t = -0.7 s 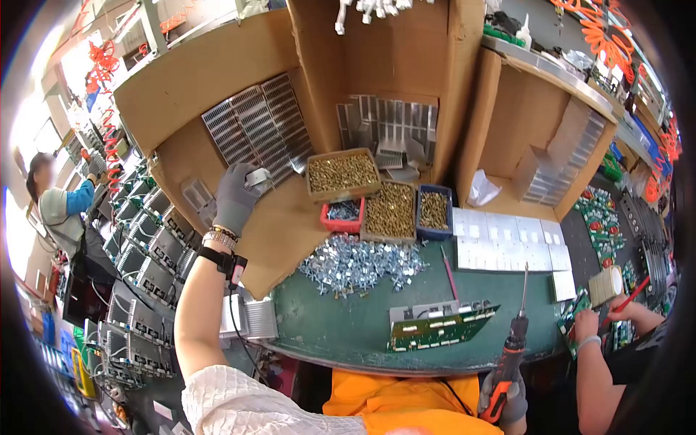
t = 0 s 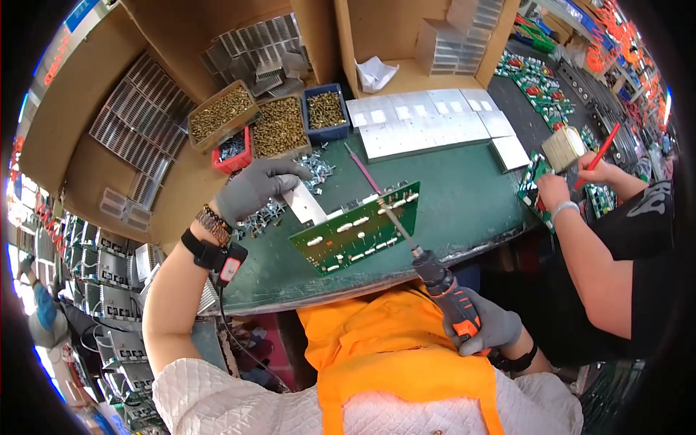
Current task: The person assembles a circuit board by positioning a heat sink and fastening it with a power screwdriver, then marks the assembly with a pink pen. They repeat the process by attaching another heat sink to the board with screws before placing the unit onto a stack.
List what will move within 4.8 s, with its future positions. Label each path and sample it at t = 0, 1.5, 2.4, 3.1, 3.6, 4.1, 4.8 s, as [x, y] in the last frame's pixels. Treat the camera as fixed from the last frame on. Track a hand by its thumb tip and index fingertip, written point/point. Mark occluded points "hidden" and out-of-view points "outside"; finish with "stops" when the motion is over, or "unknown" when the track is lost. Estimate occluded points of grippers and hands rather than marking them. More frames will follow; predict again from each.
orange and gray power screwdriver: [446, 291] [422, 327] [421, 326] [422, 327] [422, 327] [419, 333] [419, 333]
left hand: [296, 182]/[307, 179] [331, 229]/[328, 224] [328, 223]/[328, 217] [330, 225]/[332, 225] [325, 227]/[324, 230] [325, 233]/[332, 227] [328, 229]/[326, 229]
right hand: [464, 355]/[442, 303] [433, 379]/[424, 337] [430, 381]/[423, 335] [435, 380]/[424, 336] [434, 381]/[423, 337] [431, 388]/[425, 341] [429, 386]/[421, 343]

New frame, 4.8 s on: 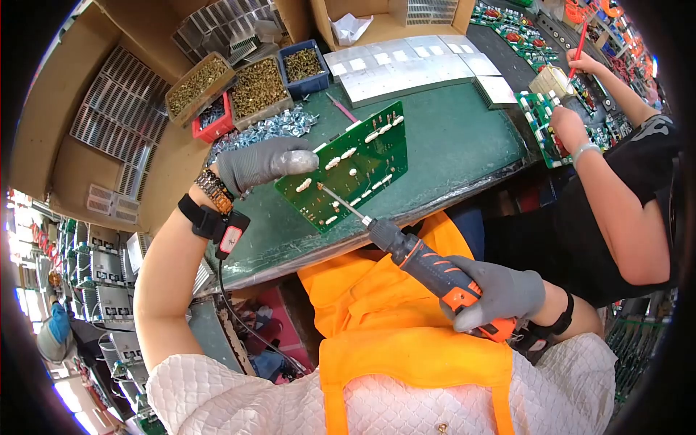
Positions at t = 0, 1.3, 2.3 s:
orange and gray power screwdriver: [433, 271] [407, 288] [403, 291]
right hand: [455, 331]/[437, 285] [427, 356]/[408, 311] [412, 366]/[413, 332]

